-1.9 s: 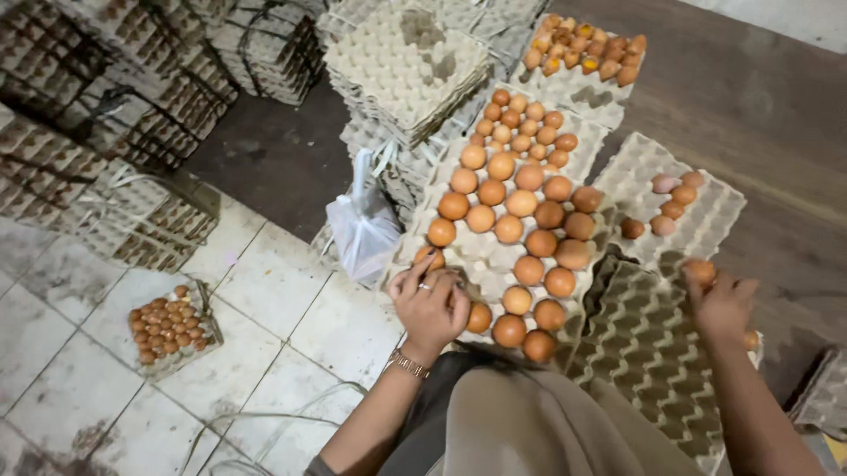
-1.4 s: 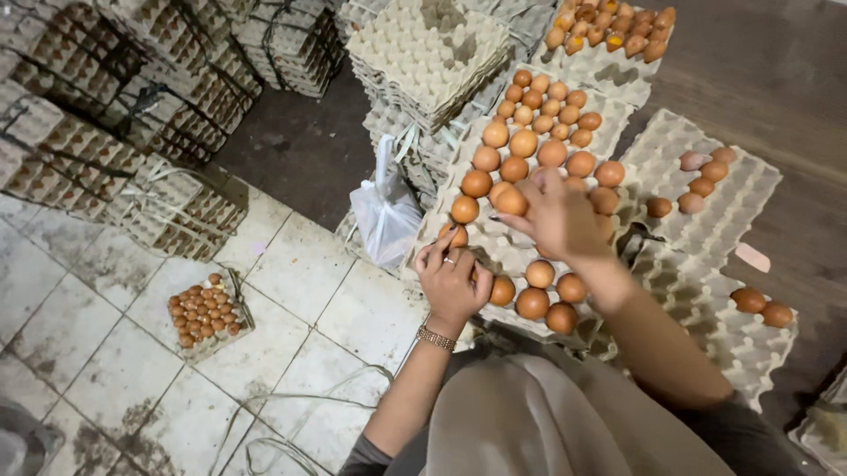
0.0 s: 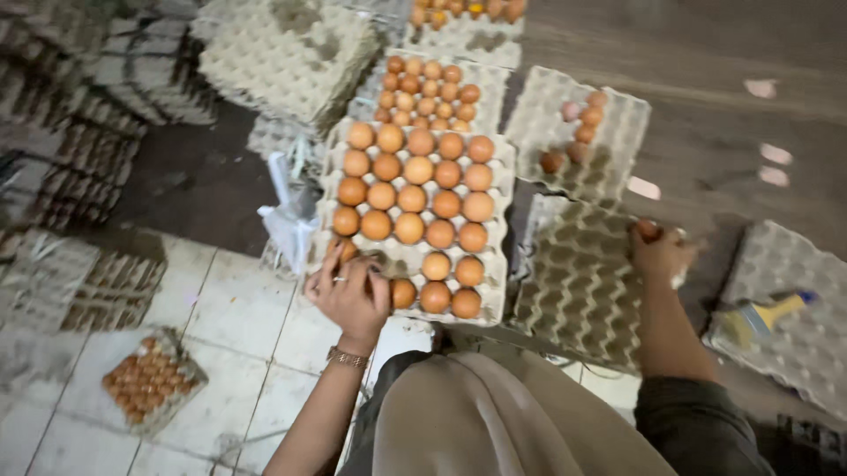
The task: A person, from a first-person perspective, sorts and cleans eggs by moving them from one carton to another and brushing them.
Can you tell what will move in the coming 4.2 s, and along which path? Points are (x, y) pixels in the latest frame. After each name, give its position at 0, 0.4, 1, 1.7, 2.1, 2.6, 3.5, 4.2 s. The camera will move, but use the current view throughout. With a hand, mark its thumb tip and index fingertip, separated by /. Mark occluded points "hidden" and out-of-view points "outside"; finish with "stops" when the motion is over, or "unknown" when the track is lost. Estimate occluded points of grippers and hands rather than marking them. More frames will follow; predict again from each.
brown egg: (646, 230) (644, 226) (503, 244) (378, 258) stops
brown egg: (619, 234) (580, 229) (506, 219) (437, 249) (407, 262) stops
left hand: (373, 281)/(377, 271) (363, 279)/(364, 273) (368, 285)/(362, 277) (369, 285)/(359, 264) (380, 283)/(378, 265) (413, 282)/(407, 258) (411, 286)/(411, 272) (408, 286)/(409, 271)
right hand: (631, 229)/(670, 238) (630, 232)/(667, 237) (490, 248)/(501, 219) (385, 283)/(379, 249) (464, 275)/(461, 259) (641, 381)/(633, 394) (583, 341)/(573, 347) (566, 336)/(572, 337)

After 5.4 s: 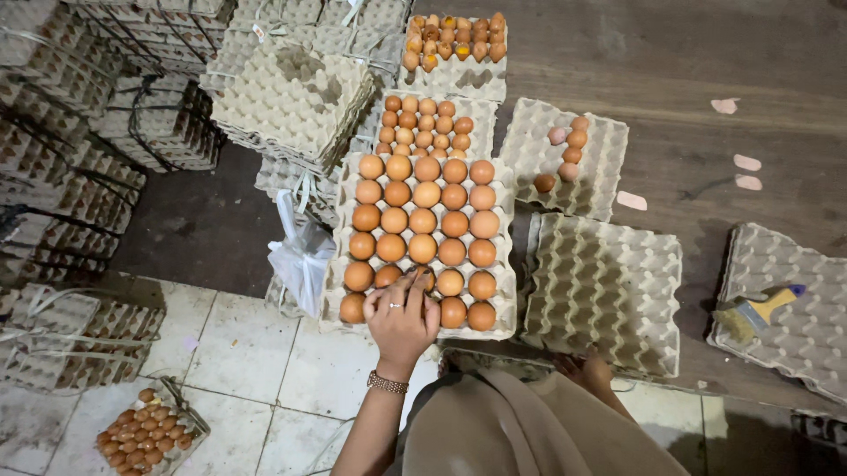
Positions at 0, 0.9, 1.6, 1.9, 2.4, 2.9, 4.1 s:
empty cardboard egg tray: (603, 294) (603, 294) (632, 280) (720, 242) (811, 312) (774, 256) (598, 283)
left hand: (426, 301)/(429, 283) (428, 302)/(429, 283) (431, 302)/(433, 283) (430, 302)/(432, 285) (430, 295)/(415, 285) (588, 286)/(581, 259) (521, 311)/(501, 304)
right hand: (592, 354)/(578, 357) (553, 361)/(581, 362) (627, 353)/(617, 348) (658, 337)/(684, 327) (763, 381)/(764, 386) (747, 330)/(752, 342) (699, 312)/(685, 296)

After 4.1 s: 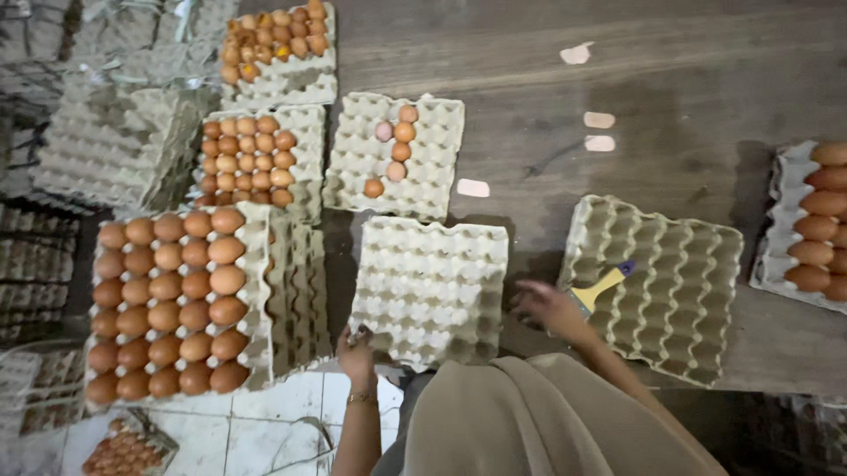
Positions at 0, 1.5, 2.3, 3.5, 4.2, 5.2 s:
empty cardboard egg tray: (430, 291) (582, 210) (573, 209) (573, 209) (573, 209) (585, 206)
empty cardboard egg tray: hidden (401, 318) (293, 329) outside (413, 342) (413, 342)
left hand: (363, 329)/(347, 323) (392, 332)/(362, 325) (331, 339)/(324, 309) (66, 348)/(67, 326) (109, 323)/(135, 330) (531, 236)/(512, 232)
right hand: (525, 309)/(519, 291) (553, 277)/(546, 273) (471, 299)/(467, 286) (261, 354)/(276, 293) (482, 358)/(482, 340) (621, 298)/(612, 298)

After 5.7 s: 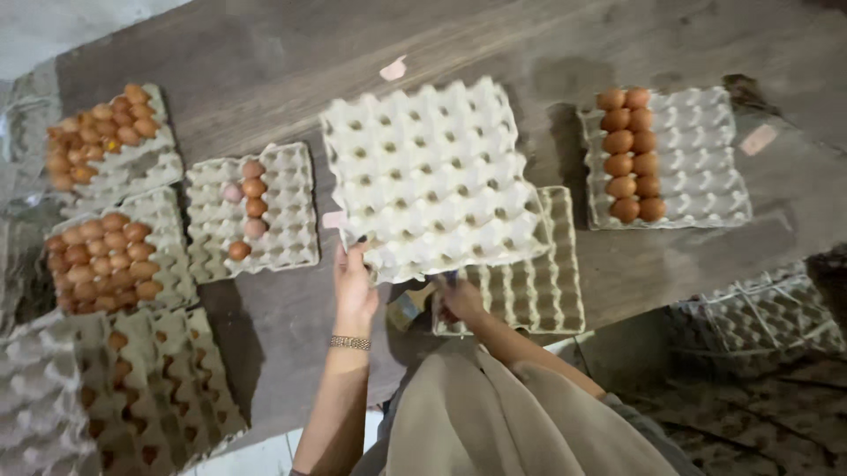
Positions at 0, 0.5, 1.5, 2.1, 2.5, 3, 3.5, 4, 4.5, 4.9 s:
yellow brush with purple tip: (414, 303) (398, 298) (649, 274) (604, 254) (630, 240) (577, 232) (446, 270) (436, 304) (354, 335) (407, 330)
empty cardboard egg tray: (431, 178) (328, 224) (517, 267) (518, 267) (518, 255) (506, 253) (389, 300) (380, 322) (305, 363) (291, 372)
empty cardboard egg tray: (523, 275) (523, 275) (523, 275) (512, 262) (515, 253) (509, 251) (393, 298) (384, 320) (309, 361) (293, 371)
left hand: (364, 249)/(357, 235) (283, 328)/(272, 310) (483, 327)/(488, 322) (455, 297)/(439, 268) (454, 303)/(438, 274) (455, 302)/(436, 273) (344, 353)/(324, 335) (317, 364)/(314, 354) (299, 416)/(292, 396) (341, 394)/(323, 370)
right hand: (430, 285)/(439, 302) (431, 275)/(431, 283) (595, 293)/(604, 293) (574, 302)/(591, 297) (585, 286)/(609, 278) (564, 276)/(583, 265) (462, 320)/(478, 301) (438, 343)/(457, 341) (369, 375)/(383, 379) (408, 367)/(413, 359)

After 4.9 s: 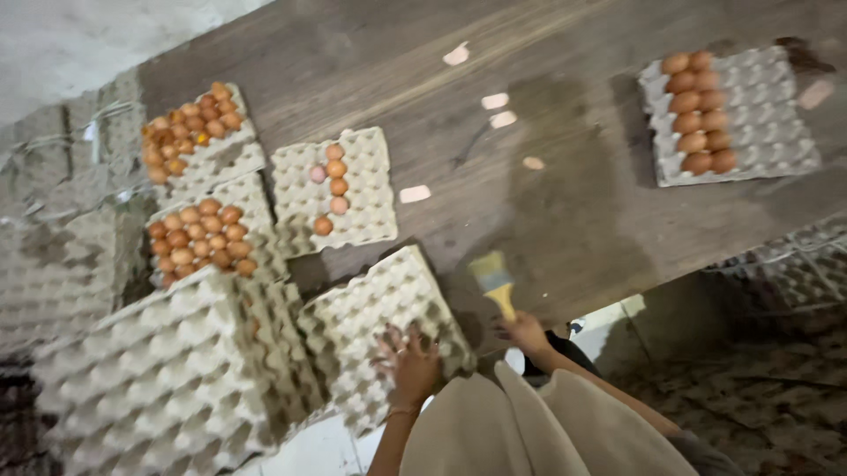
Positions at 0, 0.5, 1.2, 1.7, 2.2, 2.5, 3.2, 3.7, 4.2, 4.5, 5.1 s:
yellow brush with purple tip: (498, 288) (765, 238) (806, 117) (753, 137) (585, 198) (572, 205) (622, 191) (603, 196) (629, 182) (630, 182) (629, 199)
empty cardboard egg tray: (384, 337) (387, 316) hidden hidden hidden hidden hidden hidden hidden hidden hidden
cardboard tray with a dozen eggs: (728, 115) (728, 115) (711, 123) (688, 130) (556, 169) (523, 195) (530, 187) stops
brown egg: (723, 160) (723, 160) (723, 160) (683, 170) (542, 209) (526, 242) (526, 239) (526, 239) (526, 239) (522, 241) (540, 238)
brown egg: (691, 143) (691, 143) (691, 143) (657, 148) (521, 185) (499, 227) stops
brown egg: (717, 140) (717, 140) (717, 140) (679, 149) (538, 190) (516, 225) (520, 218) stops
left hand: (438, 351)/(415, 333) (457, 316)/(437, 317) (647, 216)/(635, 209) (621, 181)/(599, 184) (501, 223)/(487, 219) (487, 263)/(471, 261) (508, 261)/(488, 257) (533, 261)/(515, 243) (524, 256)/(518, 243) (520, 258)/(522, 245) (537, 248)/(535, 238)
right hand: (495, 327)/(496, 322) (724, 250)/(715, 252) (761, 157)/(782, 154) (716, 171)/(746, 168) (602, 223)/(600, 219) (599, 231)/(591, 224) (642, 206)/(649, 198) (600, 203)/(596, 200) (621, 186)/(619, 186) (620, 184)/(620, 184) (604, 218)/(614, 208)

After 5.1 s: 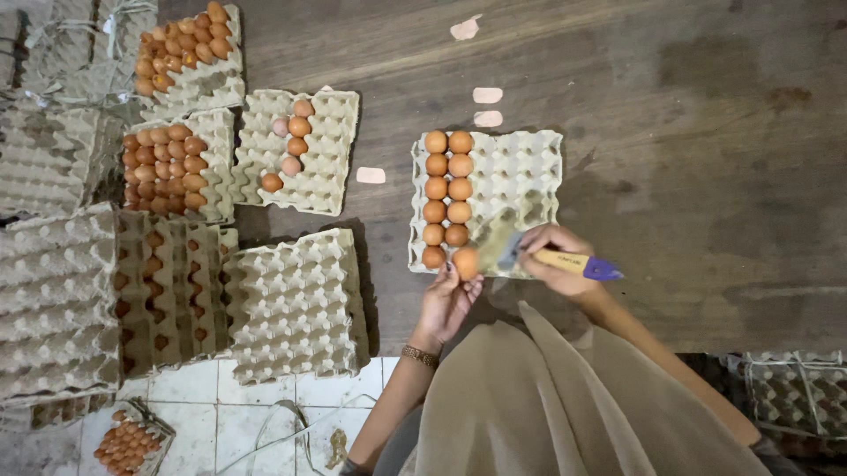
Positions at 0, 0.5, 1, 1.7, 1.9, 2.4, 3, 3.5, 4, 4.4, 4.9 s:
yellow brush with purple tip: (549, 258) (589, 251) (587, 270) (576, 264) (588, 261) (552, 248) (603, 254) (603, 254) (597, 252) (598, 253) (578, 258)
brown egg: (434, 234) (434, 234) (434, 234) (433, 231) (433, 232) (471, 249) (481, 261) (479, 259) (479, 259) hidden hidden
brown egg: (457, 234) (457, 234) (457, 234) (457, 234) (457, 234) (457, 234) (457, 234) (458, 235) (464, 232) (480, 232) (500, 253)
left hand: (457, 272)/(463, 260) (459, 274)/(457, 267) (457, 279)/(450, 259) (446, 242)/(429, 233) (439, 239)/(426, 229) (466, 260)/(467, 239) (477, 273)/(483, 258) (470, 253)/(452, 240) (445, 246)/(438, 235) (493, 251)/(476, 226) (501, 238)/(508, 242)
right hand: (515, 269)/(529, 262) (554, 256)/(568, 254) (555, 269)/(569, 271) (544, 266)/(557, 266) (559, 259)/(573, 260) (521, 266)/(535, 250) (572, 265)/(587, 260) (572, 262)/(587, 258) (563, 255)/(576, 251) (563, 256)/(576, 254) (548, 262)/(560, 255)

